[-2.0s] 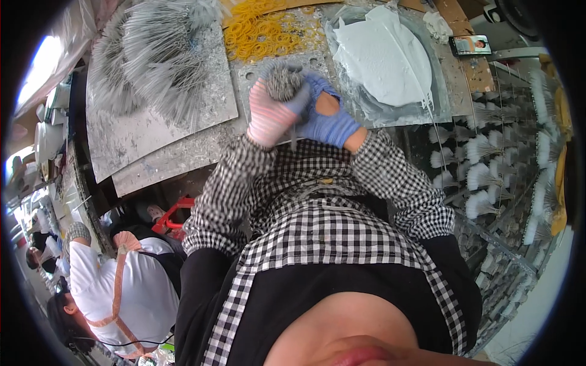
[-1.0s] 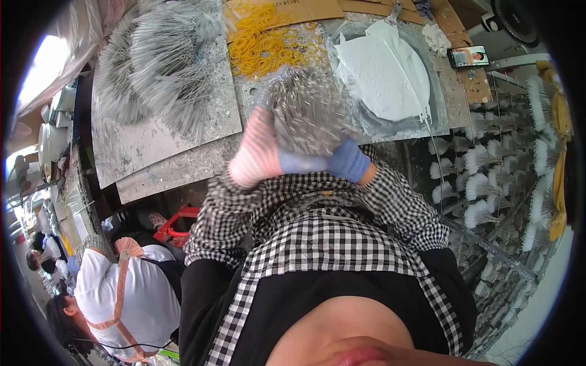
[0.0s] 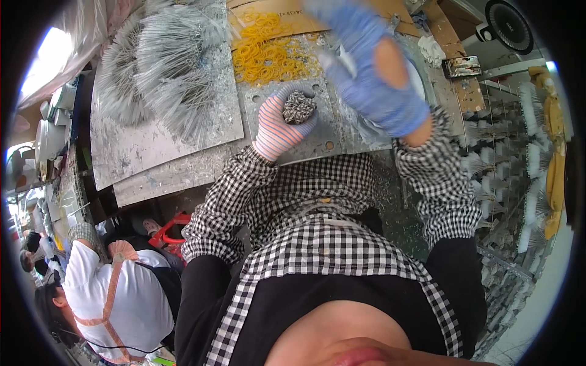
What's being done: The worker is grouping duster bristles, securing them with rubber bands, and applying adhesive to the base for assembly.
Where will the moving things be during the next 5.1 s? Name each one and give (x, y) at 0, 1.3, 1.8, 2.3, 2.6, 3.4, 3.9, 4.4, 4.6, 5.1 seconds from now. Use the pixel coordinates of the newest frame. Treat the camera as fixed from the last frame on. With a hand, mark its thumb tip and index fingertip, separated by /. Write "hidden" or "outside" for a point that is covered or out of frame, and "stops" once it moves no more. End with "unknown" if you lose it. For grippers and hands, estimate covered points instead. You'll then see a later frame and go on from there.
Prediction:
bundle of grey bristles: (299, 108) hidden (282, 114) (298, 147) (303, 161) (295, 121) (292, 140) (302, 125) (288, 112) (300, 136)
left hand: (312, 112)/(305, 97) (310, 129)/(300, 108) (302, 117)/(295, 99) (305, 182)/(292, 92) (340, 195)/(333, 125) (303, 109)/(304, 97) (317, 133)/(316, 116) (314, 115)/(306, 99) (301, 113)/(297, 100) (312, 128)/(308, 117)
right hand: (305, 87)/(297, 27) (235, 149)/(207, 84) (276, 147)/(287, 90) (302, 195)/(287, 164) (312, 217)/(284, 155) (284, 150)/(288, 103) (292, 151)/(284, 102) (287, 134)/(299, 94) (303, 132)/(301, 94) (277, 77)/(273, 69)

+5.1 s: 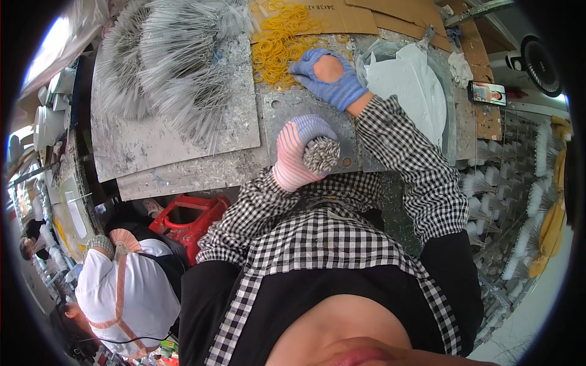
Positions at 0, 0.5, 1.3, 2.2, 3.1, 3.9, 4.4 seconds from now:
bundle of grey bristles: (320, 154) (269, 116) (299, 129) (309, 153) (305, 130) (336, 124) (366, 113)
left hand: (334, 146)/(332, 136) (297, 115)/(293, 101) (328, 169)/(326, 150) (302, 171)/(300, 161) (346, 135)/(352, 63) (362, 139)/(357, 119) (373, 134)/(362, 117)
right hand: (299, 78)/(295, 69) (312, 91)/(309, 82) (308, 159)/(321, 93) (313, 183)/(298, 157) (288, 151)/(295, 115) (283, 141)/(287, 122) (293, 139)/(290, 126)

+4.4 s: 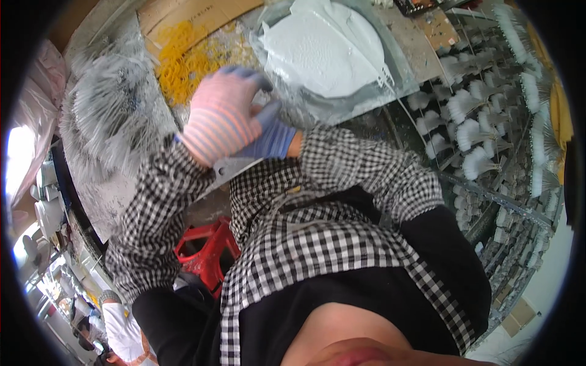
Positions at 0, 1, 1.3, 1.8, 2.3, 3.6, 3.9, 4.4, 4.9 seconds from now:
bundle of grey bristles: (272, 84) (323, 43) (329, 44) (325, 44) (325, 45) (237, 124) (240, 124) (240, 115) (239, 105)
left hand: (276, 103)/(263, 91) (362, 25)/(343, 24) (364, 27)/(345, 27) (361, 24)/(344, 23) (361, 26)/(343, 25) (213, 127)/(228, 106) (235, 131)/(248, 110) (271, 134)/(252, 109) (249, 135)/(210, 103)
right hand: (218, 146)/(211, 135) (296, 49)/(297, 21) (295, 53)/(294, 23) (297, 52)/(299, 25) (297, 50)/(305, 36) (287, 171)/(274, 155) (290, 159)/(284, 150) (289, 160)/(284, 152) (301, 148)/(297, 141)

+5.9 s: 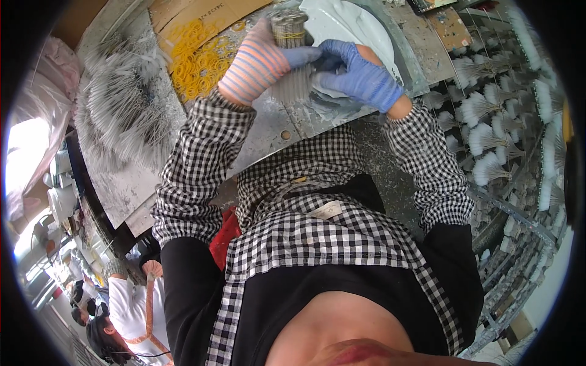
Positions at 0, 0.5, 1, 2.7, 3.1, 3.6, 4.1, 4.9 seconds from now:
bundle of grey bristles: (291, 55) (324, 31) (340, 43) (201, 236) (205, 208) (215, 190) (224, 168) (244, 102)
yellow rubber band: (289, 36) (325, 16) hidden hidden hidden hidden (189, 176) (222, 83)
left hand: (318, 50)/(305, 27) (349, 27)/outside (333, 47)/(346, 26) (201, 256)/(191, 234) (197, 229)/(195, 201) (213, 197)/(210, 184) (195, 174)/(203, 148) (256, 102)/(238, 64)
right hand: (314, 79)/(316, 60) (325, 50)/(331, 32) (325, 56)/(333, 46) (160, 241)/(149, 240) (219, 146)/(212, 138) (252, 138)/(246, 127) (260, 116)/(253, 106) (280, 105)/(272, 90)

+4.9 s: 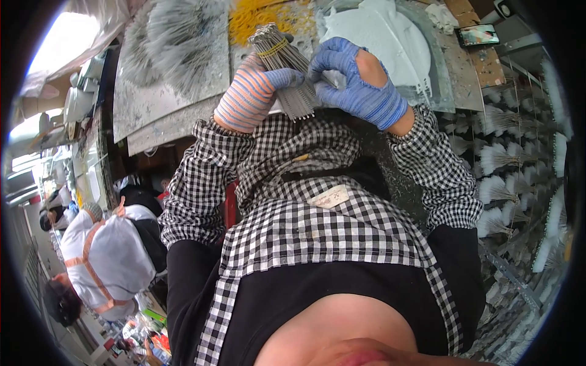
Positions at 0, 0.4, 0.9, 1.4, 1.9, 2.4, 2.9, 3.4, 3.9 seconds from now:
bundle of grey bristles: (286, 73) (341, 20) (380, 52) (381, 58) (298, 39) (289, 96) (294, 97) (287, 96) (299, 73)
yellow rubber band: (272, 48) (340, 1) hidden hidden hidden hidden hidden (269, 68) (290, 48)
left hand: (298, 76)/(292, 40) (355, 20)/outside (370, 37)/(387, 31) (372, 43)/(385, 38) (283, 28)/(302, 27) (289, 103)/(299, 90) (254, 88)/(292, 79) (291, 80)/(286, 60) (311, 70)/(307, 40)
right hand: (319, 87)/(317, 70) (358, 43)/(360, 32) (362, 61)/(374, 51) (361, 65)/(372, 55) (414, 66)/(419, 50) (360, 90)/(363, 80) (360, 89)/(360, 80) (313, 93)/(316, 78) (332, 86)/(329, 75)

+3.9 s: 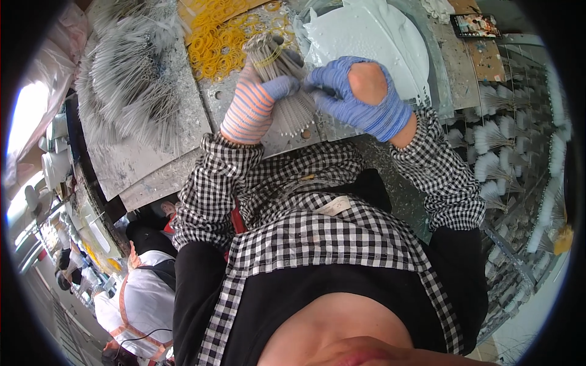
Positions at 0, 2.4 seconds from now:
bundle of grey bristles: (282, 87) (190, 125)
yellow rubber band: (267, 59) (147, 107)
left hand: (296, 84)/(285, 42) (149, 116)/(173, 78)

